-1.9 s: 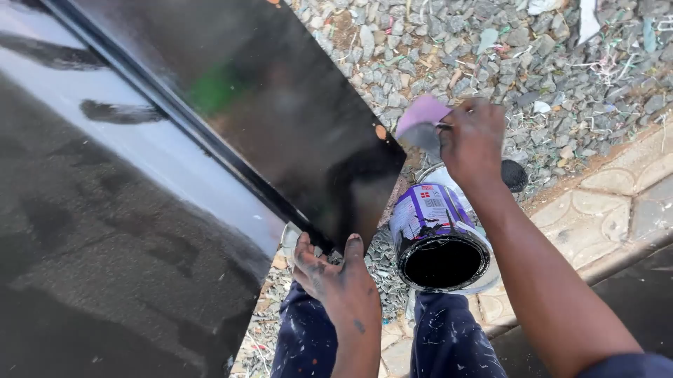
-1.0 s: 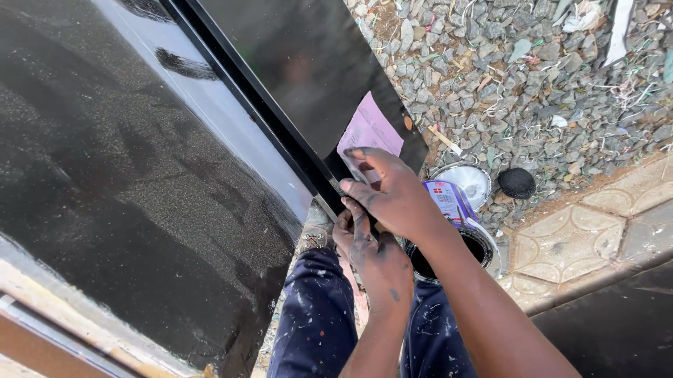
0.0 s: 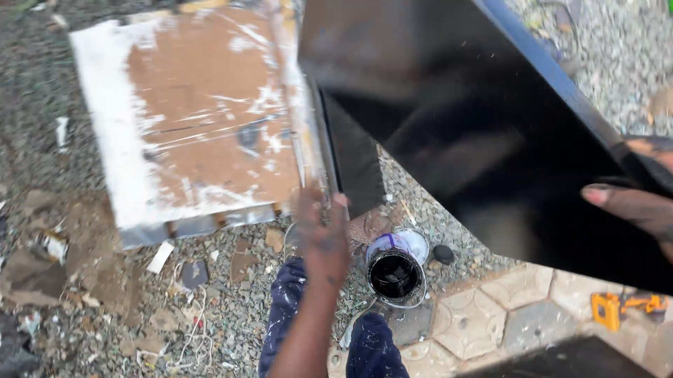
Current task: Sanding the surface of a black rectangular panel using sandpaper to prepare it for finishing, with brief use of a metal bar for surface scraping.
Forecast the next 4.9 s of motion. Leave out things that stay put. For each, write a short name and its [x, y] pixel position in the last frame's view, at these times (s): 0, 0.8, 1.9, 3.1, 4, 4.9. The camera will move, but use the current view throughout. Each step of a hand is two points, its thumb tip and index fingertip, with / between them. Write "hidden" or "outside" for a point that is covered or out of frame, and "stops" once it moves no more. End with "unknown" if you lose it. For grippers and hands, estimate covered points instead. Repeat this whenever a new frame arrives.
glossy black panel with two hinge holes: [489, 131] [203, 133] [212, 123] [204, 105] stops
gray sandpaper sheet with purple back: hidden outside [324, 109] [84, 125] [312, 39] [359, 108]
left hand: [334, 200]/[316, 179] [12, 93]/[44, 131] [77, 144]/[97, 168] outside/[57, 126] [189, 73]/[183, 82] [286, 56]/[258, 75]
right hand: [582, 190]/[580, 167] outside/[187, 12] [286, 99]/[314, 93] [64, 142]/[58, 99] [293, 52]/[338, 13] [346, 131]/[351, 91]

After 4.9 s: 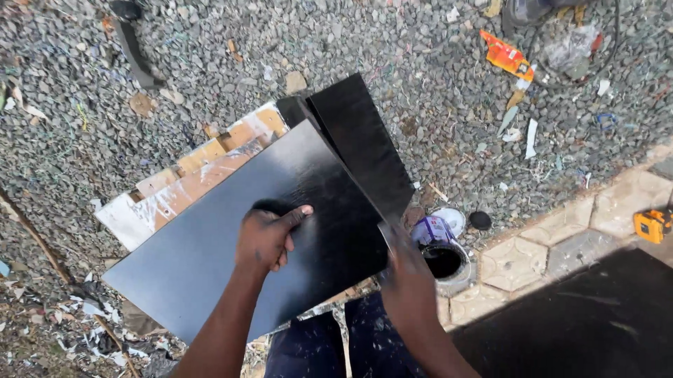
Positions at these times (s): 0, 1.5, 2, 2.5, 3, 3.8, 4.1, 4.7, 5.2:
gray sandpaper sheet with purple back: [391, 239] [408, 195] [329, 205] [214, 293] [165, 350] [129, 286] [173, 329] [191, 311] [298, 251]
left hand: [308, 211]/[293, 251] [301, 215]/[286, 253] [257, 244]/[272, 246] [153, 358]/[156, 354] [169, 363]/[191, 335] [136, 303]/[140, 285] [186, 344]/[170, 331] [214, 328]/[184, 317] [302, 281]/[279, 254]
right hand: [386, 265]/[380, 226] [395, 221]/[400, 195] [307, 198]/[320, 164] [204, 291]/[197, 269] [142, 363]/[150, 329] [179, 266]/[169, 244] [181, 263]/[173, 239] [157, 288]/[168, 253] [312, 263]/[324, 233]

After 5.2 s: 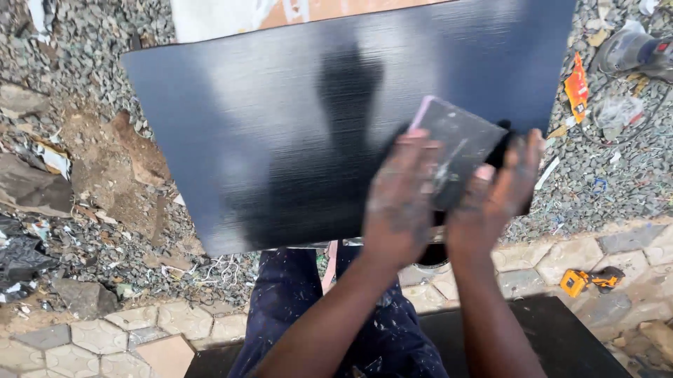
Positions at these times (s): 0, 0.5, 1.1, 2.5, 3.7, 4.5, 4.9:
glossy black panel with two hinge holes: [352, 124] [352, 124] [343, 136] [416, 237] [368, 267] [372, 219] [418, 265]
gray sandpaper sheet with purple back: [452, 150] [529, 88] [487, 71] outside outside outside outside
left hand: [427, 190]/[419, 145] [292, 89]/[218, 63] [282, 43]/[257, 34] [356, 314]/[293, 261] [335, 310]/[300, 228] [133, 263]/[93, 215] [46, 277]/[29, 216]
right hand: [481, 168]/[511, 138] [517, 85]/[561, 52] [478, 63]/[510, 11] outside outside outside outside

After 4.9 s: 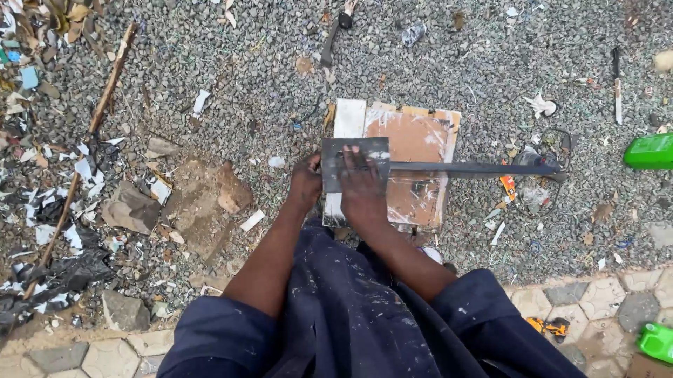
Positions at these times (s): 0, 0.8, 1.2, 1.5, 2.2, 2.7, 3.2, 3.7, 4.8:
glossy black panel with two hinge holes: [436, 169] [431, 167] [424, 164] [452, 167] [449, 179] [439, 203] [408, 217] [387, 182] [392, 169]
gray sandpaper sheet with purple back: [355, 164] [397, 169] [449, 164] [385, 164] [514, 173] [540, 170] [467, 211] [447, 187] [364, 174]
left hand: [331, 172]/[331, 155] [341, 176]/[337, 160] [337, 172]/[333, 161] [342, 170]/[346, 160] [430, 187]/[432, 175] [433, 233]/[441, 204] [354, 203]/[323, 197] [325, 182]/[314, 187] [324, 175]/[318, 179]
right hand: [357, 180]/[343, 158] [380, 193]/[374, 167] [429, 184]/[432, 162] [383, 190]/[377, 162] [519, 189]/[512, 178] [557, 173]/[552, 172] [485, 208]/[489, 211] [458, 180]/[488, 176] [358, 172]/[361, 157]

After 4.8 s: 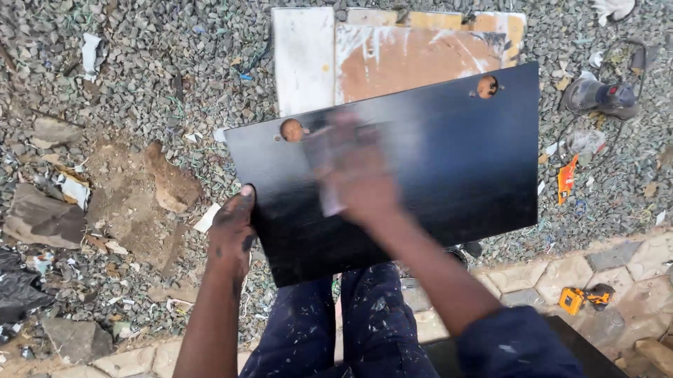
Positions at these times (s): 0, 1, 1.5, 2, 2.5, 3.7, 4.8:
glossy black panel with two hinge holes: [394, 170] [377, 172] [385, 170] [391, 170] [386, 175] [384, 170] [391, 166]
gray sandpaper sheet with purple back: [342, 168] [468, 200] [474, 168] [307, 230] [268, 129] [468, 167] [271, 198]
left hand: [259, 187]/[257, 189] [243, 195]/[273, 204] [248, 197]/[253, 207] [242, 208]/[253, 214] [237, 232]/[284, 238] [248, 191]/[230, 176] [272, 215]/[270, 212]
right hand: [330, 167]/[333, 137] [453, 190]/[490, 174] [449, 158]/[485, 132] [270, 244]/[265, 215] [223, 140]/[233, 94] [440, 157]/[468, 131] [270, 192]/[263, 176]

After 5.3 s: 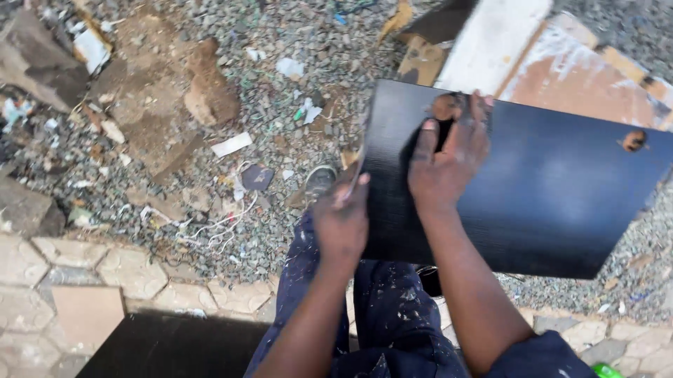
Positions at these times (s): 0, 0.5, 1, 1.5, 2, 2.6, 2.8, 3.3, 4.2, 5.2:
glossy black panel with two hinge holes: [505, 181] [505, 181] [505, 181] [505, 181] [505, 181] [505, 181] [505, 181] [505, 181] [519, 183] [314, 113]
gray sandpaper sheet with purple back: [360, 152] [366, 125] [357, 139] [363, 204] [510, 299] [477, 285] [494, 305] [521, 265] [506, 238] [331, 203]
left hand: [372, 171]/[366, 181] [368, 153]/[363, 142] [357, 179]/[354, 168] [367, 242]/[364, 234] [500, 300]/[493, 293] [458, 294]/[458, 281] [467, 295]/[468, 280] [468, 267]/[517, 237] [438, 278]/[485, 240] [313, 182]/[306, 172]
right hand: [429, 121]/[458, 99] [419, 118]/[462, 89] [420, 120]/[462, 92] [396, 205]/[410, 179] [515, 299]/[524, 289] [475, 297]/[473, 296] [500, 316]/[498, 317] [513, 280]/[510, 275] [494, 255]/[502, 245] [339, 232]/[338, 205]

